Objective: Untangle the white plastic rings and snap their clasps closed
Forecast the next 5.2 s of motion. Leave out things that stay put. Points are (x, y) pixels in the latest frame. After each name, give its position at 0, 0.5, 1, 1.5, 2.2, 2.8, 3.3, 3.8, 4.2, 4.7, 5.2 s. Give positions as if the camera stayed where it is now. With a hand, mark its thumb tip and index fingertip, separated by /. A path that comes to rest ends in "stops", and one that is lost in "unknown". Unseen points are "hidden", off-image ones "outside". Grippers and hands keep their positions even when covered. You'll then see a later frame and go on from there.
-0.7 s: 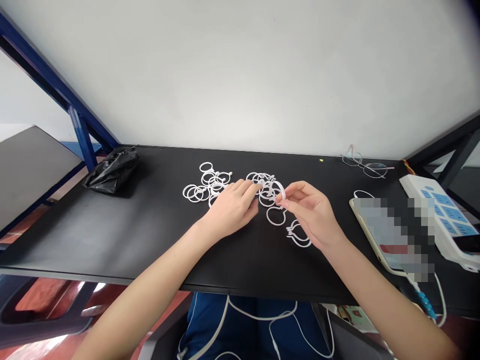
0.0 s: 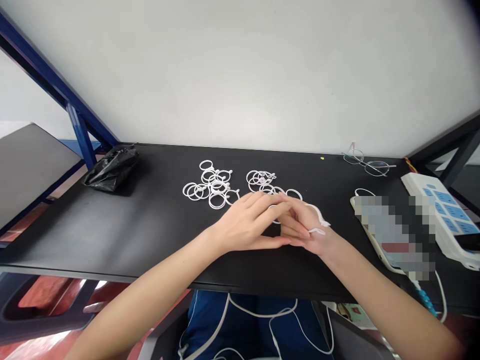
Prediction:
white plastic clasp ring: (313, 218) (301, 237) (293, 236) hidden hidden hidden hidden (273, 199) (273, 202) (272, 207) (264, 208)
left hand: (291, 241)/(294, 206) (303, 251)/(310, 220) (302, 245)/(305, 222) (290, 225)/(289, 221) (272, 206)/(278, 203) (279, 217)/(283, 203) (275, 211)/(282, 206) (286, 215)/(281, 198) (287, 218)/(281, 190) (288, 221)/(280, 200) (279, 219)/(273, 200)
right hand: (277, 198)/(277, 213) (272, 226)/(286, 231) unknown

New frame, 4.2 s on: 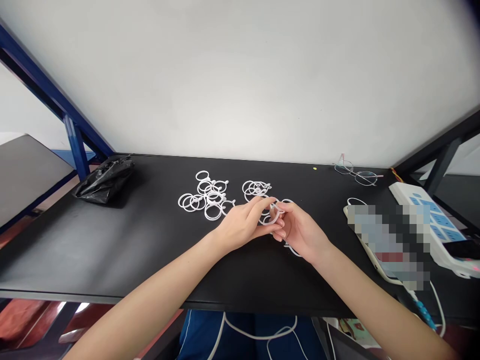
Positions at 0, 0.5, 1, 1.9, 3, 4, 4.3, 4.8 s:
white plastic clasp ring: (269, 213) (267, 219) (259, 220) (255, 224) (251, 220) (248, 222) stops
left hand: (282, 229)/(276, 201) (283, 233)/(274, 211) (274, 231)/(268, 211) (275, 235)/(268, 218) (266, 213)/(260, 222) (260, 213)/(254, 228) stops
right hand: (276, 203)/(282, 220) (276, 200)/(277, 218) (273, 218)/(274, 216) (270, 231)/(269, 229) (270, 226)/(266, 235) (268, 231)/(271, 245) (267, 232)/(272, 246) (265, 235)/(272, 251)

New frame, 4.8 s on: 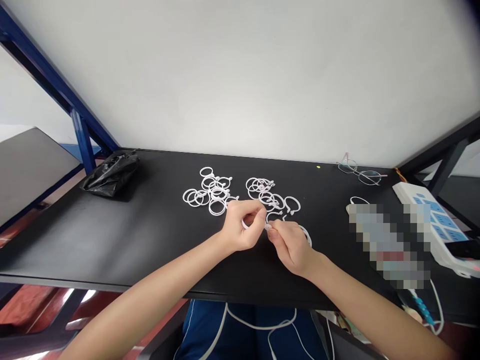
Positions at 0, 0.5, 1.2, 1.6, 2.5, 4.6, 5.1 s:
white plastic clasp ring: (253, 221) (253, 219) (231, 193) (222, 190) hidden hidden hidden
white plastic clasp ring: hidden hidden hidden (278, 199) (278, 200) (353, 120) (340, 122)
left hand: (266, 212)/(259, 227) (265, 209)/(258, 224) (235, 191)/(234, 195) (224, 188)/(227, 189) (222, 188)/(226, 184) (437, 175)/(370, 85) (419, 137)/(353, 108)
right hand: (270, 230)/(276, 245) (271, 228)/(275, 243) (312, 183)/(309, 187) (284, 198)/(281, 189) (283, 198)/(280, 195) unknown

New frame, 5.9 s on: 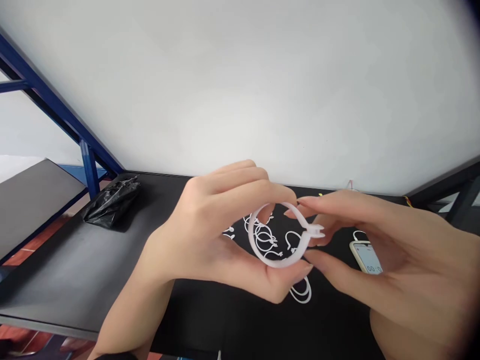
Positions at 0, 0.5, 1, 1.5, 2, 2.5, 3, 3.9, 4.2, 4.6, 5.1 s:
white plastic clasp ring: (280, 234) (280, 231) (272, 235) hidden hidden hidden (260, 240) hidden hidden hidden hidden
left hand: (317, 258)/(313, 226) (314, 258)/(311, 220) (353, 300)/(297, 225) (297, 217)/(282, 231) (289, 189)/(284, 235) (294, 209)/(265, 242) (296, 216)/(265, 242) (303, 211)/(266, 248) (294, 203)/(270, 244) (296, 201)/(276, 242) (294, 199)/(275, 242)
right hand: (306, 249)/(302, 207) (313, 252)/(319, 233) (316, 249)/(314, 234) (287, 251)/(298, 250) (298, 242)/(299, 260) (288, 250)/(290, 262) (291, 248)/(300, 272) (291, 266)/(284, 269) (301, 255)/(286, 269) (290, 260)/(287, 271) (301, 257)/(291, 275)

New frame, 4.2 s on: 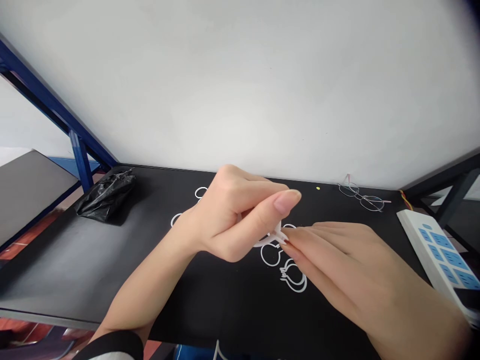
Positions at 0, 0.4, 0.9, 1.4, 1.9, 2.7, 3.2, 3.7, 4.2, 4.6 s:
white plastic clasp ring: (265, 231) (265, 229) (265, 230) (265, 231) (265, 232) (251, 202) (219, 238) (222, 270) stops
left hand: (297, 192)/(271, 236) (299, 191)/(276, 233) (297, 189)/(275, 233) (298, 193)/(272, 235) (295, 189)/(267, 236) (275, 160)/(272, 158) (253, 156)/(249, 153) (259, 166)/(255, 164) (261, 169)/(256, 169) (259, 190)/(247, 186)
right hand: (302, 246)/(285, 260) (290, 252)/(286, 262) (301, 248)/(290, 266) (295, 246)/(297, 269) (293, 247)/(296, 269) (262, 211)/(262, 214) (228, 237)/(236, 244) (256, 201)/(258, 208) (259, 205)/(259, 211) (259, 193)/(260, 200)

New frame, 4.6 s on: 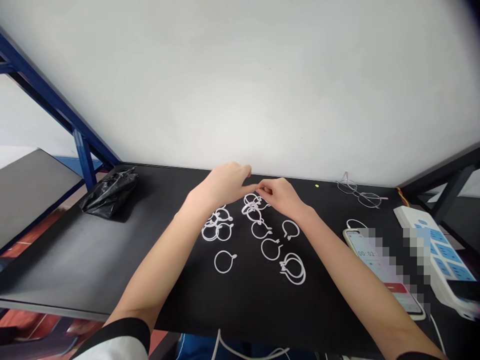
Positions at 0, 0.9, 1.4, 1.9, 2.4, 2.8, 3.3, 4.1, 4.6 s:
white plastic clasp ring: (251, 199) (255, 197) (256, 196) (256, 190) (267, 199) (275, 183) (301, 208) (276, 199) (269, 201)
left hand: (258, 186)/(247, 182) (257, 195)/(245, 201) (256, 194)/(251, 200) (263, 182)/(260, 192) (263, 206)/(264, 210) (271, 166)/(272, 166) (345, 232)/(302, 170) (305, 202)/(293, 192) (286, 198)/(292, 197)
right hand: (259, 190)/(260, 196) (259, 191)/(260, 195) (259, 191)/(261, 195) (261, 185)/(261, 190) (277, 199)/(272, 197) (276, 181)/(279, 180) (291, 190)/(316, 193) (349, 219)/(330, 195) (315, 232)/(295, 217)

